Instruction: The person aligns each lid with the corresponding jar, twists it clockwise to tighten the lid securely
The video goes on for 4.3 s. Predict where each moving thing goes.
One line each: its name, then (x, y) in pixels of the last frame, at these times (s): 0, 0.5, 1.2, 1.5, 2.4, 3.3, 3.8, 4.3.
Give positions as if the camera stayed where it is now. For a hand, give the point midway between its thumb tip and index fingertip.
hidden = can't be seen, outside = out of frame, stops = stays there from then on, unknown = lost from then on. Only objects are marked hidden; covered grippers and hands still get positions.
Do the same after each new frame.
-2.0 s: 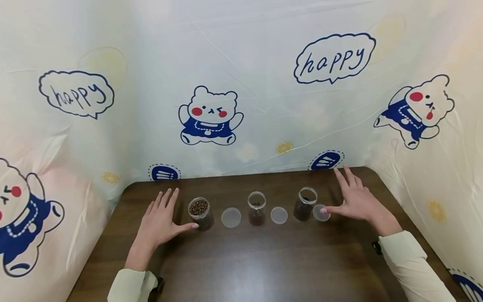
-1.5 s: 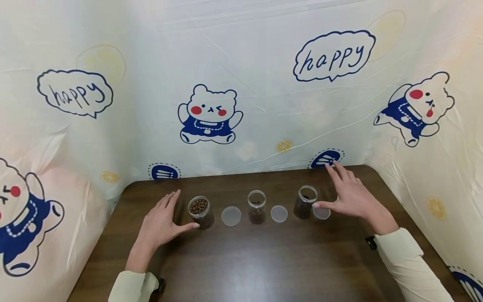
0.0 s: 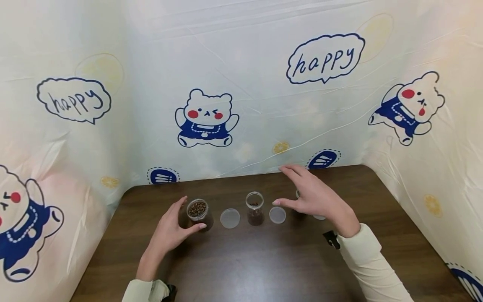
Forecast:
large translucent round lid: (230, 218) (230, 218) (230, 218) (230, 218) hidden hidden hidden (221, 225)
right hand: (272, 186) (250, 195) (224, 208) (216, 215) (210, 222) (216, 221) (217, 223) (214, 226)

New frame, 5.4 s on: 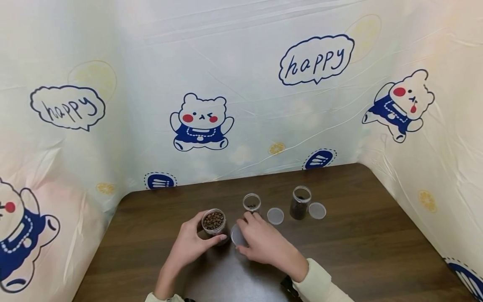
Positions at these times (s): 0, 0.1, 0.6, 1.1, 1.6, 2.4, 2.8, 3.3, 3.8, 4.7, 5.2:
wide clear jar of coffee beans: (215, 226) (218, 227) (236, 234) (248, 240) (256, 243) stops
large translucent round lid: (239, 235) (243, 236) (265, 239) (281, 243) (286, 245) (286, 244) (286, 239) (285, 230) (283, 234) (260, 241) (259, 240)
left hand: (214, 224) (217, 225) (236, 234) (249, 241) (256, 245) stops
right hand: (230, 236) (233, 237) (256, 238) (272, 241) (278, 247) (282, 249) (282, 240) (277, 229) (272, 236) (250, 243) (247, 241)

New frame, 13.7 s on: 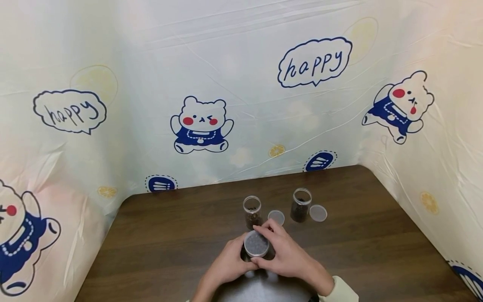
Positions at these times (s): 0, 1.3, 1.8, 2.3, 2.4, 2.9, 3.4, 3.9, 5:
wide clear jar of coffee beans: (257, 250) (256, 250) (256, 250) (256, 251) (256, 251) (249, 248) (231, 239) (215, 230) (202, 221)
large translucent round lid: (257, 244) (256, 243) (257, 244) (256, 244) (256, 245) (248, 241) (230, 233) (213, 224) (199, 215)
left hand: (254, 251) (252, 252) (253, 253) (254, 253) (254, 253) (245, 249) (225, 241) (209, 233) (196, 222)
right hand: (246, 244) (246, 247) (248, 249) (249, 250) (249, 250) (242, 246) (224, 237) (207, 227) (195, 217)

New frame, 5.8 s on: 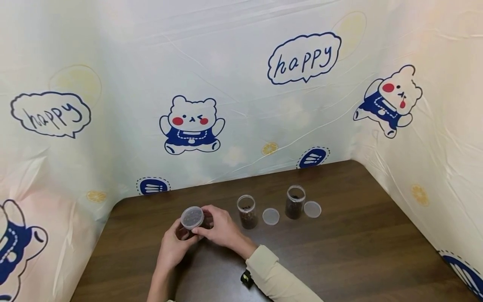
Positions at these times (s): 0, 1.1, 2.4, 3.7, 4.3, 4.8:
left hand: (188, 225) (202, 215) (240, 210) (244, 211) (243, 210) (242, 215)
right hand: (189, 220) (225, 232) (257, 217) (258, 217) stops

